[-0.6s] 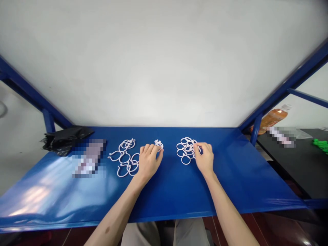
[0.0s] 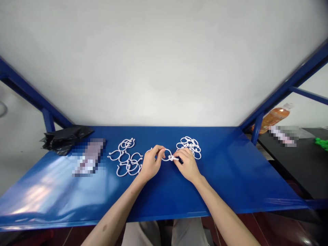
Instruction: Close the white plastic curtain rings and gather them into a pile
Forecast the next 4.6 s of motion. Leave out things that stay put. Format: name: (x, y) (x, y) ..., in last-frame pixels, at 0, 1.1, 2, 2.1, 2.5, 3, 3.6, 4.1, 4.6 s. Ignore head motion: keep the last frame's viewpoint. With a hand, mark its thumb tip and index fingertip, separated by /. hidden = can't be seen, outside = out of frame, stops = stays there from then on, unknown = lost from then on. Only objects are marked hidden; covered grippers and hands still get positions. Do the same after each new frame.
white plastic curtain ring: (174, 158) (172, 157) (178, 155) (173, 155) (201, 145) (200, 148) stops
white plastic curtain ring: (166, 155) (155, 151) (155, 151) (155, 151) (156, 150) (154, 152) (156, 151) (167, 156) (170, 160)
left hand: (164, 149)/(165, 151) (168, 154)/(168, 151) (172, 158)/(172, 159) (173, 160)/(172, 161) (159, 151)/(159, 148) (150, 147)/(154, 146) (154, 154)/(158, 152) (166, 154)/(168, 153) (169, 158)/(173, 159)
right hand: (174, 157)/(173, 158) (174, 157)/(172, 155) (178, 156)/(177, 152) (177, 158)/(175, 153) (202, 147)/(203, 149) (201, 150)/(203, 152) (183, 155)/(182, 154) (174, 158)/(172, 154) (175, 160)/(171, 161)

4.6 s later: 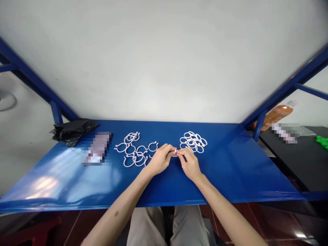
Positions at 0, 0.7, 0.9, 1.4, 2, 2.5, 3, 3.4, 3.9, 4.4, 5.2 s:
white plastic curtain ring: (175, 152) (210, 145) (208, 149) (208, 148) (207, 148) (207, 148) hidden hidden hidden hidden hidden
white plastic curtain ring: (153, 147) (158, 145) (161, 148) (164, 148) (172, 148) (176, 148) (207, 148) (205, 152) hidden hidden hidden
white plastic curtain ring: hidden hidden hidden hidden hidden hidden hidden (150, 161) (157, 162) (178, 163) (173, 167)
left hand: (173, 151)/(177, 153) (161, 145)/(161, 142) (160, 145)/(163, 140) (162, 145)/(163, 146) (171, 144)/(173, 142) (175, 147)/(179, 145) (164, 150)/(170, 149) (152, 165)/(151, 160) (158, 170)/(160, 169) (173, 164)/(174, 158) (170, 163)/(173, 161)
right hand: (179, 153)/(175, 154) (209, 150)/(209, 150) (205, 151)/(204, 151) (207, 150)/(206, 150) (176, 148)/(174, 146) (178, 148)/(178, 148) (206, 153)/(203, 151) (201, 155)/(198, 153) (202, 159)/(199, 157) (183, 164)/(182, 162) (177, 169)/(176, 167)

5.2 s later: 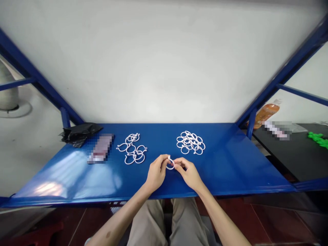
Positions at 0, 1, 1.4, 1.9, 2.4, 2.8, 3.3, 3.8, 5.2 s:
white plastic curtain ring: (170, 163) (193, 153) hidden hidden hidden hidden hidden hidden hidden
white plastic curtain ring: (141, 150) (141, 150) (141, 150) (141, 150) (141, 150) (141, 150) (141, 150) (143, 146) (170, 151)
white plastic curtain ring: (139, 157) (143, 155) (146, 157) (157, 155) (168, 147) (169, 149) (170, 150) (182, 144) hidden
white plastic curtain ring: (139, 158) hidden hidden (146, 156) stops
left hand: (168, 160)/(171, 157) (145, 158)/(144, 159) (145, 159)/(144, 160) (158, 161)/(158, 161) (169, 149)/(168, 144) (167, 150)/(170, 147) (168, 153)/(173, 148) (159, 144)/(162, 141) (168, 150)/(169, 149)
right hand: (174, 164)/(173, 163) (190, 154)/(191, 157) (191, 154)/(191, 157) (188, 156)/(187, 156) (174, 146)/(172, 145) (173, 150)/(171, 151) (174, 152)/(171, 153) (182, 145)/(179, 144) (174, 152)/(171, 149)

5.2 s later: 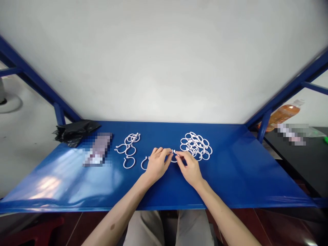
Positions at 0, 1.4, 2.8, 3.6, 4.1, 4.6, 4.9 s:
white plastic curtain ring: (174, 156) (196, 146) hidden hidden hidden hidden hidden
white plastic curtain ring: (146, 164) (148, 161) (176, 155) hidden hidden hidden hidden
white plastic curtain ring: hidden hidden (132, 139) (148, 140) (158, 141) (171, 153) (170, 153)
white plastic curtain ring: hidden hidden (129, 141) (148, 143) (160, 144) (171, 160) (170, 162)
left hand: (171, 154)/(172, 153) (147, 157)/(156, 151) (176, 155)/(178, 155) (134, 142)/(135, 139) (155, 143)/(156, 137) (167, 150)/(170, 149) (168, 151)/(170, 149)
right hand: (178, 157)/(175, 154) (194, 143)/(194, 145) (180, 155)/(177, 157) (193, 140)/(195, 142) (189, 144)/(189, 146) (177, 153)/(173, 152) (176, 154)/(174, 152)

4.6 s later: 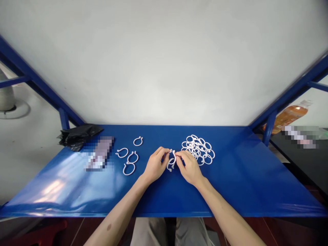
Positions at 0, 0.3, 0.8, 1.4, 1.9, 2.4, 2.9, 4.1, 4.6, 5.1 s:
white plastic curtain ring: (172, 157) (171, 157) (175, 157) (177, 158) (175, 158) (174, 155) (170, 159) (202, 148) hidden hidden
white plastic curtain ring: (171, 164) (170, 166) (174, 163) (165, 159) (154, 158) (154, 158) (154, 158) (157, 158) (168, 159) (173, 157)
left hand: (168, 154)/(170, 153) (169, 155)/(171, 152) (176, 165)/(179, 156) (164, 152)/(171, 154) (170, 155)/(173, 156) (171, 155)/(174, 151) (169, 154)/(173, 151) (156, 152)/(157, 154) (168, 154)/(168, 156) (171, 155)/(172, 155)
right hand: (178, 157)/(174, 156) (177, 157)/(175, 156) (180, 155)/(177, 154) (180, 155)/(175, 153) (178, 157)/(175, 157) (178, 156)/(177, 156) (178, 160)/(173, 157) (201, 145)/(202, 145) (176, 160)/(169, 157) (177, 157)/(176, 156)

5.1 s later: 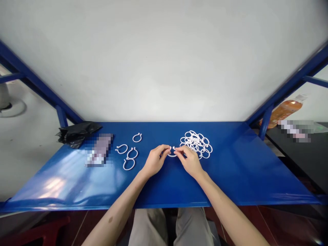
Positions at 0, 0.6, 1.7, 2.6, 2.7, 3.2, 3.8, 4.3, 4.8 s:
white plastic curtain ring: (172, 152) (171, 154) (169, 151) (205, 145) hidden hidden hidden hidden hidden
white plastic curtain ring: (137, 138) (137, 138) (137, 138) (160, 147) (161, 147) (173, 156) (174, 160) (192, 150) hidden
white plastic curtain ring: (132, 154) (132, 154) (132, 154) (132, 154) (132, 154) (132, 154) (132, 154) (132, 154) (145, 154)
left hand: (170, 150)/(171, 150) (169, 150)/(173, 153) (163, 145)/(165, 144) (161, 149)/(163, 146) (162, 148)/(164, 146) (172, 151)/(171, 152) (173, 156)/(173, 160) (159, 146)/(161, 141) (157, 149)/(160, 145)
right hand: (176, 152)/(174, 150) (174, 154)/(173, 151) (177, 154)/(173, 153) (206, 143)/(204, 144) (203, 143)/(202, 143) (177, 157)/(174, 155) (177, 160)/(173, 162) (190, 152)/(190, 154) (201, 149)/(200, 147)

